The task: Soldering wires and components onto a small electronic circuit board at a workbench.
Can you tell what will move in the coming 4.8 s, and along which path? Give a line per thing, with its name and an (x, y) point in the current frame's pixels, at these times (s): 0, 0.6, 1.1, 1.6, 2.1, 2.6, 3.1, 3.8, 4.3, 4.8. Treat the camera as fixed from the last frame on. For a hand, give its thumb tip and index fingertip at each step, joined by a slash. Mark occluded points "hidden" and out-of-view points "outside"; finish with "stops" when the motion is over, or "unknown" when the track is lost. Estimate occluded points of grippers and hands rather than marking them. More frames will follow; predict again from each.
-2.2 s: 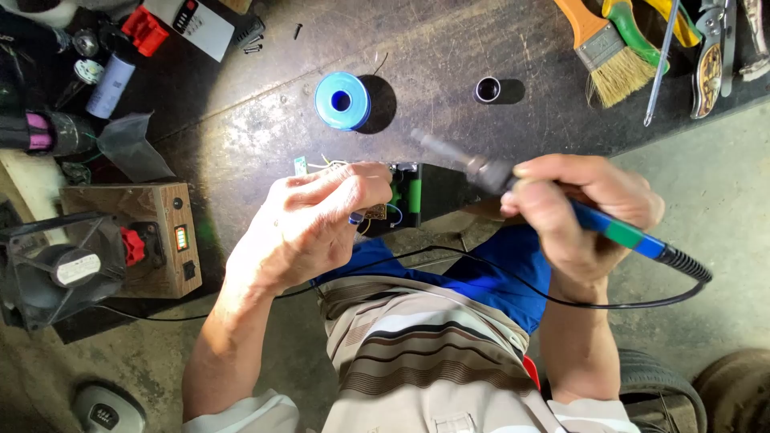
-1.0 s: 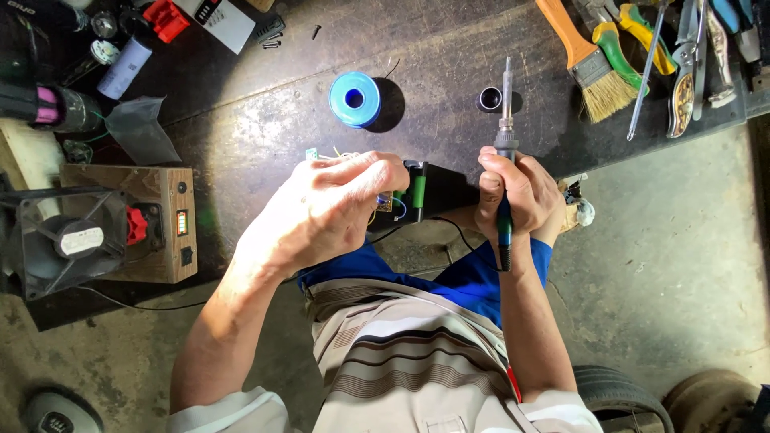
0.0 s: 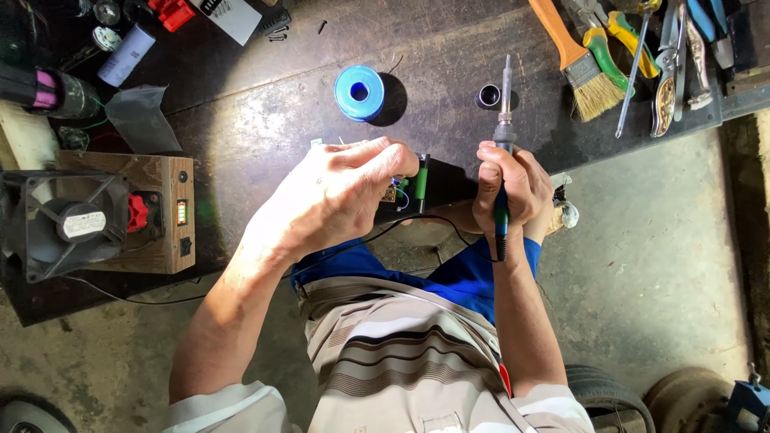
blue soldering iron: (503, 156) (502, 158) (502, 158) (504, 164) (479, 181) (476, 180) (479, 180) (498, 172) (470, 166) (487, 188)
metal tweezers with blue end: hidden hidden hidden (400, 172) (401, 163) (402, 162) (237, 211) (265, 127) (310, 224) (293, 181)
circuit board assembly with battery holder and wires: (396, 185) (395, 185) (395, 186) (393, 190) (394, 189) (395, 187) (381, 177) (391, 159) (388, 176) (390, 181)
left hand: (374, 164)/(399, 175) (376, 166)/(399, 173) (382, 166)/(402, 170) (395, 174)/(406, 180) (397, 167)/(417, 161) (394, 163)/(422, 153) (267, 212)/(258, 189) (272, 116)/(295, 110) (306, 207)/(335, 208) (285, 170)/(309, 165)
right hand: (487, 167)/(488, 150) (487, 167)/(488, 150) (487, 169)/(487, 152) (481, 171)/(480, 154) (412, 221)/(460, 184) (415, 216)/(459, 189) (421, 208)/(466, 185) (447, 171)/(480, 168) (437, 188)/(463, 166) (419, 216)/(464, 198)

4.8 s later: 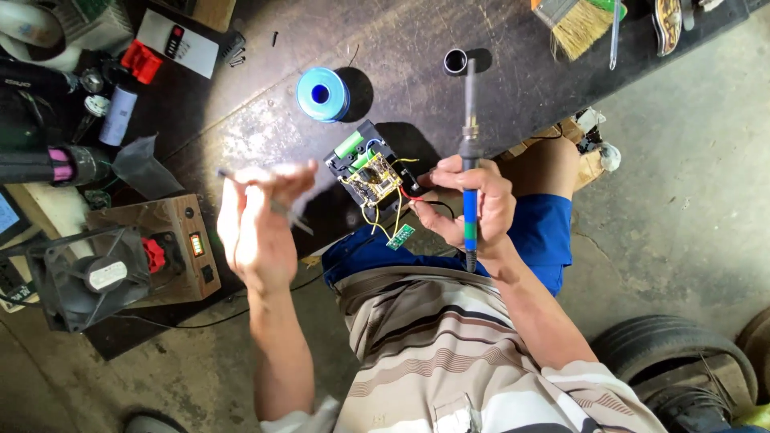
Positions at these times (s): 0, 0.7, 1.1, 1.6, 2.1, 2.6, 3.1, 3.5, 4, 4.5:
blue soldering iron: (470, 162) (457, 132) (456, 128) (456, 129) (461, 120) (462, 94) (463, 92) (464, 95) (464, 95) (491, 110)
metal tweezers with blue end: (267, 202) (205, 225) (224, 205) (224, 210) (242, 148) (297, 125) (303, 129) (304, 127) (303, 128) (299, 121)
circuit board assembly with battery holder and wires: (373, 176) (359, 175) stops
left hand: (257, 193)/(279, 183) (193, 215)/(211, 198) (244, 198)/(246, 178) (252, 200)/(242, 188) (281, 142)/(290, 133) (329, 133)/(323, 118) (336, 137)/(326, 121) (336, 134)/(326, 121) (333, 136)/(322, 122) (324, 129)/(321, 135)
right hand: (408, 205)/(448, 178) (418, 156)/(441, 144) (421, 150)/(442, 140) (423, 152)/(444, 142) (433, 141)/(452, 127) (431, 121)/(454, 106) (430, 126)/(455, 109) (431, 131)/(456, 112) (430, 133)/(457, 113) (505, 117)/(489, 98)

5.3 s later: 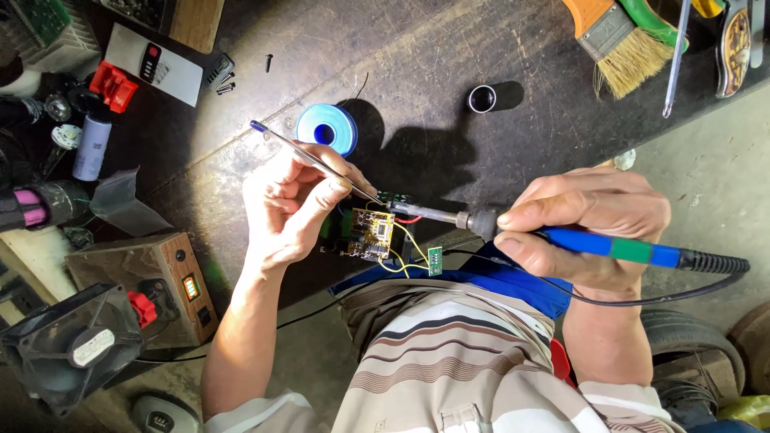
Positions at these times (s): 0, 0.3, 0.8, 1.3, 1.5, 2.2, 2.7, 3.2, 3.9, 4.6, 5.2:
blue soldering iron: (547, 237) (536, 235) stops
metal tweezers with blue end: (318, 162) (318, 164) (315, 162) (315, 161) (315, 162) (316, 166) (320, 175) (321, 183) (319, 177) (316, 174) (320, 180)
left hand: (347, 181)/(343, 183) (344, 183)/(349, 185) (342, 183)/(343, 182) (341, 182)/(344, 183) (342, 183)/(344, 178) (341, 184)/(334, 192) (342, 189)/(353, 195) stops
right hand: (494, 239)/(513, 217) (480, 237)/(497, 218) (475, 237)/(490, 218) (480, 227)/(492, 213) (480, 226)/(491, 211) (481, 228)/(489, 213) (485, 229)/(493, 213) (478, 229)/(487, 215) stops

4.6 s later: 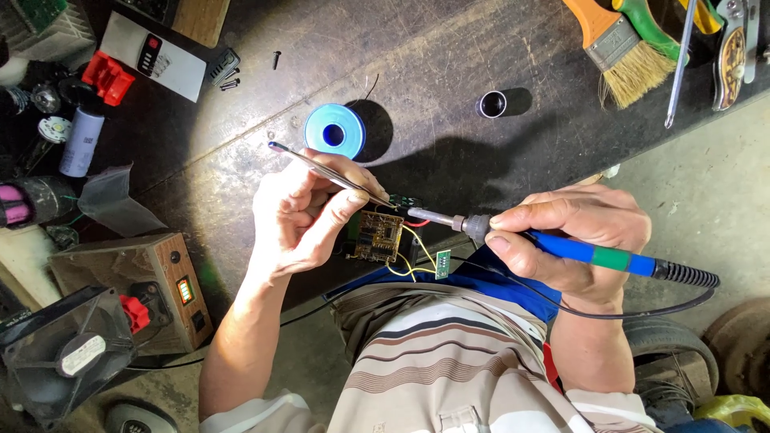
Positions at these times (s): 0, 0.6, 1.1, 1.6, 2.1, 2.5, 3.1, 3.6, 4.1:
blue soldering iron: (544, 241) (544, 242) (553, 246) (545, 242) (545, 243) (570, 247) (543, 182) (548, 179) (547, 177)
left hand: (358, 191)/(363, 194) (358, 194)/(363, 197) (358, 197)/(366, 197) (359, 197)/(367, 198) (361, 196)/(366, 199) (361, 196)/(366, 199) (373, 198)/(374, 188) stops
right hand: (495, 232)/(503, 218) (492, 231)/(502, 219) (502, 234)/(511, 221) (495, 233)/(503, 218) (495, 232)/(504, 219) (523, 238)/(533, 219) (527, 212)/(524, 178) (546, 215)/(533, 176) (543, 214)/(531, 174)

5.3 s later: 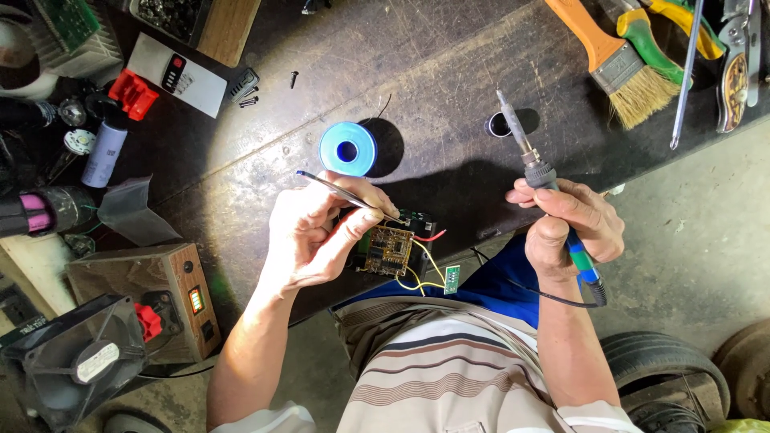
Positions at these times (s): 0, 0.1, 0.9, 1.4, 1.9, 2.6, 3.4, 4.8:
metal tweezers with blue end: (349, 196) (348, 196) (349, 196) (349, 196) (349, 195) (350, 196) (255, 190) (257, 330)
left hand: (389, 210)/(395, 199) (388, 211)/(394, 199) (387, 211)/(393, 199) (388, 211)/(394, 200) (387, 212)/(392, 204) (387, 211)/(392, 203) (302, 203)/(314, 198) (291, 312)/(312, 295)
right hand: (538, 230)/(530, 195) (539, 232)/(530, 195) (540, 232)/(531, 195) (537, 230)/(529, 195) (537, 229)/(527, 193) (537, 231)/(525, 194) (540, 230)/(527, 192) (579, 204)/(547, 204)

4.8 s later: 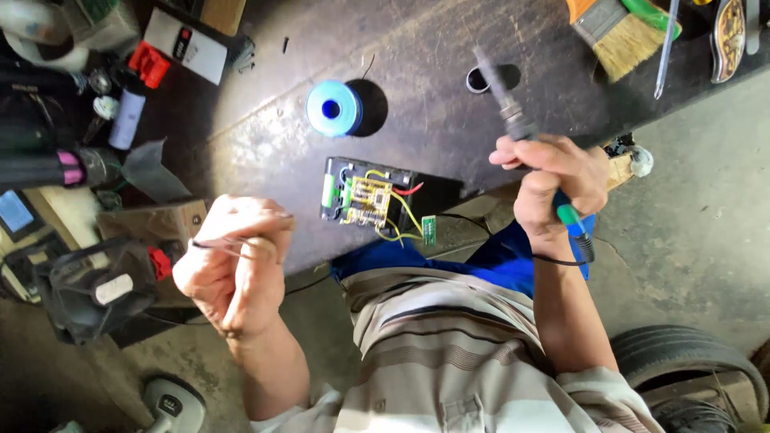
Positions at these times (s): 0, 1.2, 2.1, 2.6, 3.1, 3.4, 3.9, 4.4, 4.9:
blue soldering iron: (535, 154) (471, 204) (455, 203) (431, 198) (443, 178) (448, 151) (349, 124) (328, 159) (297, 123)
metal tweezers with blue end: (229, 247) (281, 245) (259, 276) (336, 325) (380, 294) (291, 296) (256, 200) (285, 212) (213, 209)
circuit board assembly with battery holder and wires: (367, 196) (366, 206) (337, 223) (342, 221) (365, 201) (363, 190) (337, 189) (335, 199) (306, 192)
left hand: (258, 233)/(282, 224) (310, 237)/(311, 231) (276, 268)/(305, 260) (338, 309)/(361, 282) (385, 292)/(417, 282) (305, 281)/(319, 285) (300, 195)/(301, 182) (321, 210)/(322, 205) (225, 218)/(245, 176)
right hand: (552, 153)/(519, 153) (402, 231)/(448, 216) (399, 221)/(443, 211) (376, 231)/(417, 204) (396, 246)/(427, 200) (411, 223)/(436, 177) (337, 161)/(338, 149) (332, 208)/(317, 177) (307, 159)/(286, 145)

